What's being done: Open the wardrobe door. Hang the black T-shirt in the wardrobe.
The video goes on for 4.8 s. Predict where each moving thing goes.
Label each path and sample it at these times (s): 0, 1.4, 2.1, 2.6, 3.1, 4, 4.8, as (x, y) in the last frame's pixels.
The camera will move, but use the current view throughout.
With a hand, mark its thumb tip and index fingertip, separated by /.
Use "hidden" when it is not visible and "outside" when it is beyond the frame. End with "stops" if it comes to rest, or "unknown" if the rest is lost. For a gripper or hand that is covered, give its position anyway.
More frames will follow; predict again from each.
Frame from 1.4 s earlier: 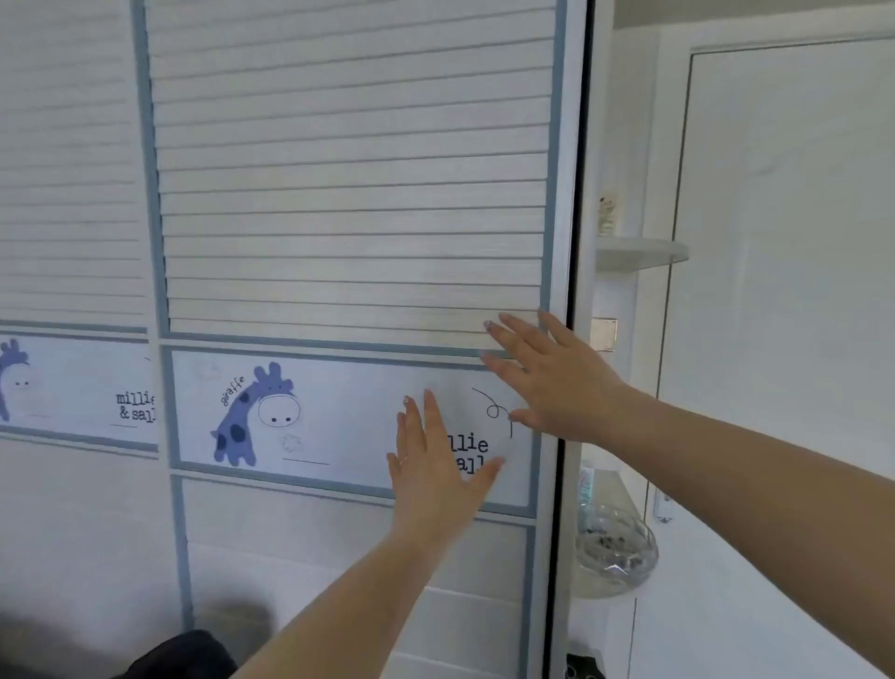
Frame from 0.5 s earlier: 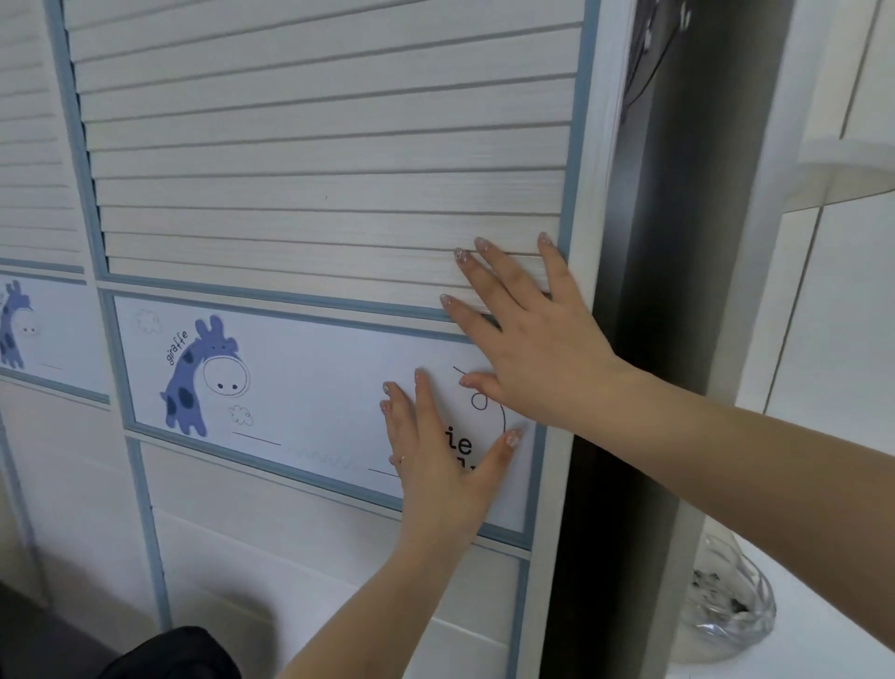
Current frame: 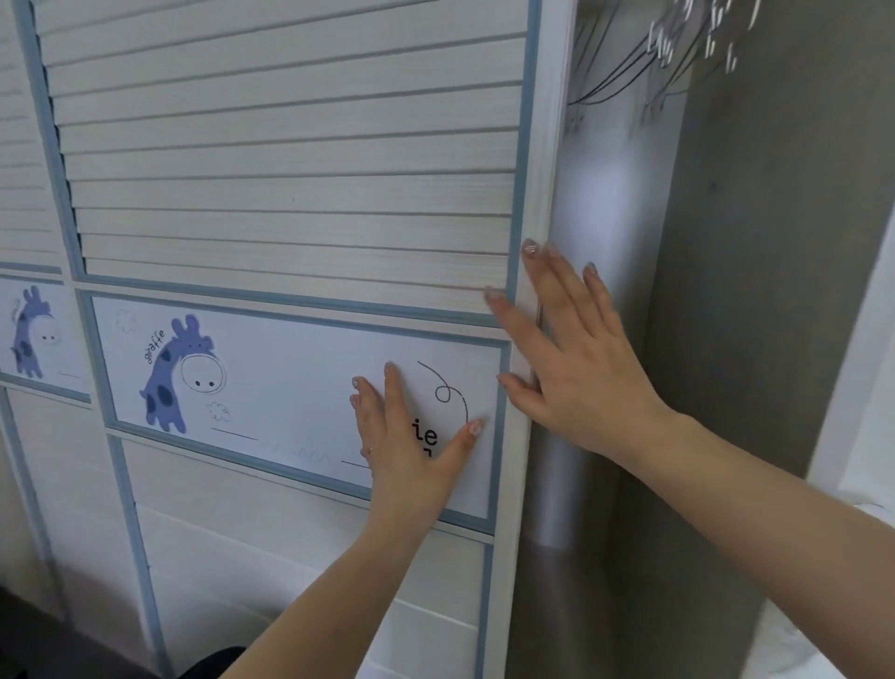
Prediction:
white louvered sliding wardrobe door: (294, 322) (112, 304) (91, 288) (101, 300) (99, 352) hidden hidden
left hand: (480, 422)/(388, 357) (276, 393)/(218, 339) (218, 388)/(166, 339) (206, 383)/(170, 346) outside unknown
right hand: (507, 365)/(495, 277) (237, 347)/(267, 271) (180, 359)/(199, 277) (185, 350)/(197, 276) outside unknown

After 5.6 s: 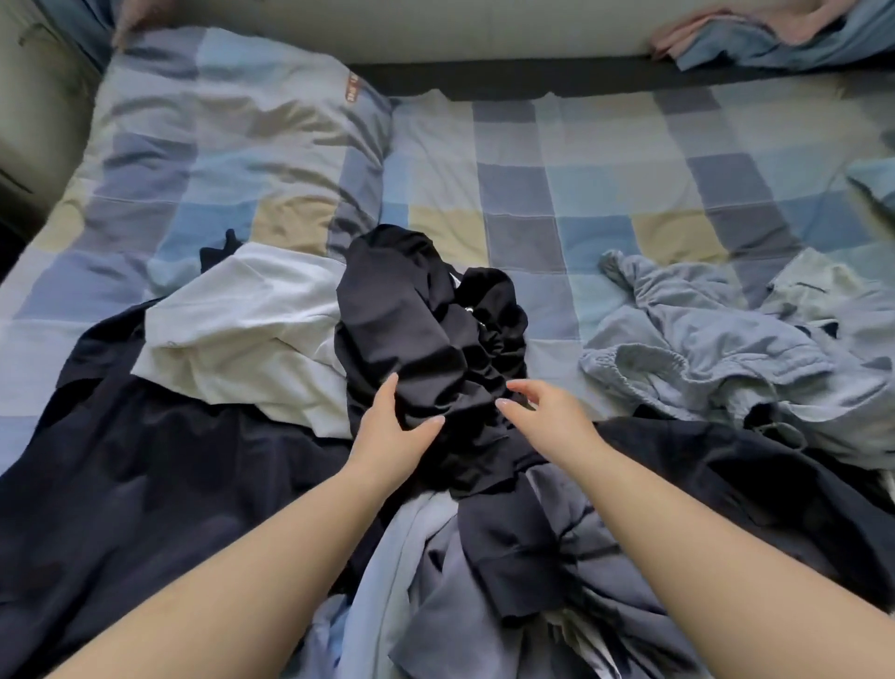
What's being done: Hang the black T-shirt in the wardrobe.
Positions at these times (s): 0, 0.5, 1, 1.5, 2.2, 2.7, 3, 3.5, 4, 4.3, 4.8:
black T-shirt with white lettering: (431, 357) (429, 352) (427, 373) (428, 654) hidden hidden hidden hidden hidden hidden hidden
left hand: (442, 413)/(393, 369) (425, 360)/(373, 342) (432, 533)/(425, 535) (245, 372)/(348, 433) unknown
right hand: (496, 399)/(503, 379) (403, 428)/(386, 418) (428, 312)/(428, 325) unknown

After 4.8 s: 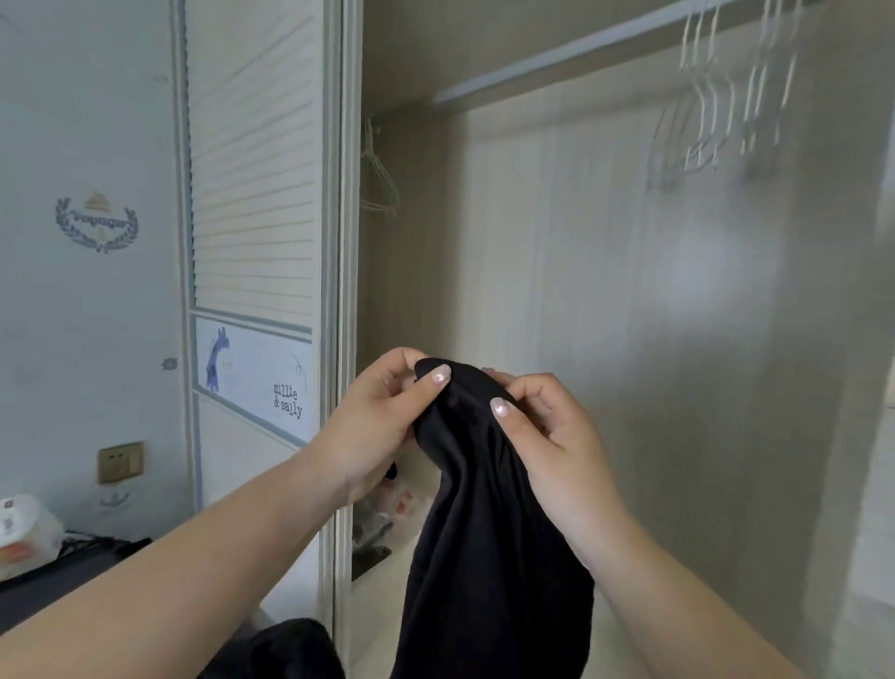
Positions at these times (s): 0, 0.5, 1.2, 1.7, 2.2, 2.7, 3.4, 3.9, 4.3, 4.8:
black T-shirt with white lettering: (496, 546) (457, 374) (546, 264) (574, 251) (521, 252) (473, 303) (441, 318) (453, 332) (458, 332) (456, 342)
white wire hanger: (681, 112) (681, 112) (681, 112) (683, 112) (654, 77) (558, 183) (535, 220) (564, 217) (549, 233) (539, 228)
left hand: (449, 370)/(440, 383) (452, 237)/(470, 262) (525, 162)/(534, 182) (548, 160)/(562, 176) (505, 173)/(516, 185) (462, 214)/(469, 225) (448, 215)/(451, 232) (461, 241)/(459, 255) (473, 239)/(471, 251) (474, 236)/(472, 238)
right hand: (493, 405)/(490, 411) (479, 275)/(484, 277) (601, 107)/(613, 76) (728, 51)/(724, 51) (698, 45)/(693, 39) (622, 111)/(644, 114) (602, 167)/(616, 176) (634, 158)/(654, 160) (619, 171)/(637, 172) (549, 245)/(538, 226)

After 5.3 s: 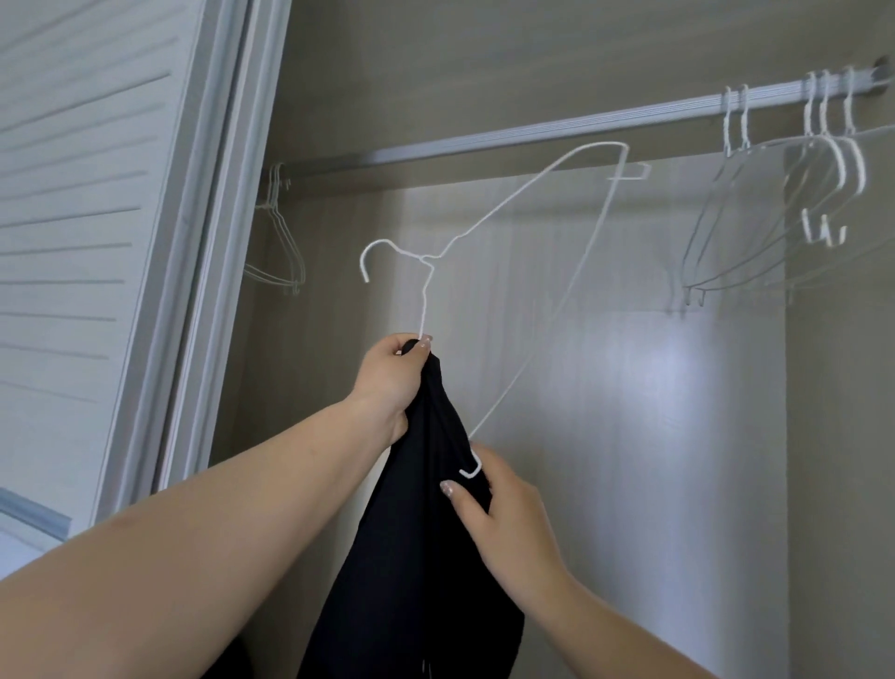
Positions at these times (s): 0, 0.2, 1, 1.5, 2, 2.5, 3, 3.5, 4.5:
black T-shirt with white lettering: (417, 553) (409, 574) (430, 578) (413, 589) (395, 628) (429, 644) (458, 615) (448, 585) (402, 336)
white wire hanger: (487, 301) (454, 314) (492, 382) (462, 420) (384, 486) (452, 500) (478, 457) (464, 426) (429, 193)
left hand: (426, 337)/(431, 350) (394, 351)/(402, 364) (414, 378)/(403, 401) (411, 354)/(432, 375) (377, 423)/(373, 455) (464, 432)/(455, 455) (404, 406)/(368, 435) (389, 381)/(351, 412) (431, 224)/(440, 218)
right hand: (445, 481)/(441, 454) (452, 482)/(444, 474) (514, 480)/(523, 470) (494, 478)/(502, 518) (577, 581)/(611, 570) (524, 517)/(529, 501) (589, 492)/(594, 472) (552, 469)/(545, 475) (412, 208)/(417, 220)

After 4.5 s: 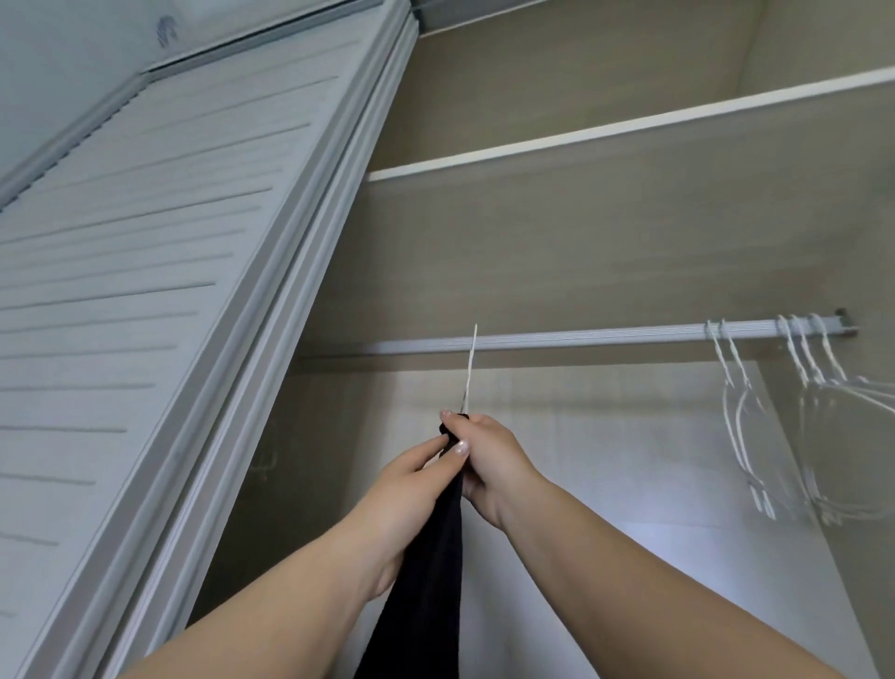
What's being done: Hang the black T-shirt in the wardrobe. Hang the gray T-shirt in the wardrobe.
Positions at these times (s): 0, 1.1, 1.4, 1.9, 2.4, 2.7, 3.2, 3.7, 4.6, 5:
black T-shirt with white lettering: (424, 588) (368, 511) (353, 534) hidden hidden hidden hidden hidden hidden hidden
white wire hanger: (464, 406) (402, 390) (400, 388) (463, 409) stops
left hand: (469, 443)/(473, 431) (388, 416)/(410, 426) (387, 409)/(386, 396) (375, 467)/(369, 425) unknown
right hand: (439, 415)/(445, 430) (375, 387)/(378, 409) (394, 389)/(404, 388) (407, 473)/(417, 429) unknown

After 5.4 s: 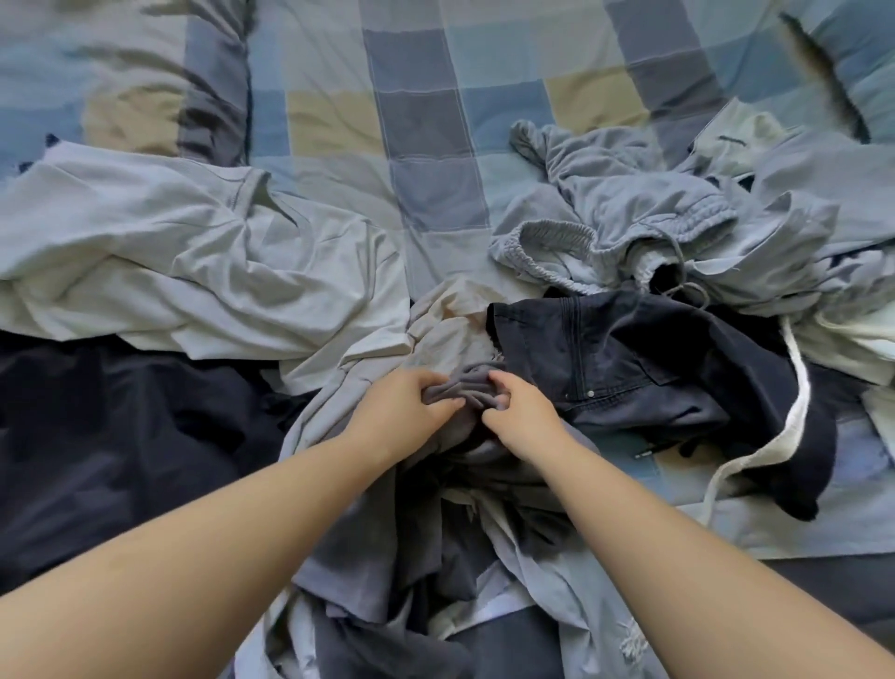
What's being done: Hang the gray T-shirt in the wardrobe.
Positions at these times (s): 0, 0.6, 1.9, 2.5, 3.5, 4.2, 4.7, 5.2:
gray T-shirt: (427, 490) outside hidden hidden hidden hidden hidden hidden
left hand: (459, 398)/(458, 401) (181, 625)/(149, 510) unknown
right hand: (488, 412)/(487, 369) (358, 430)/(319, 384) unknown

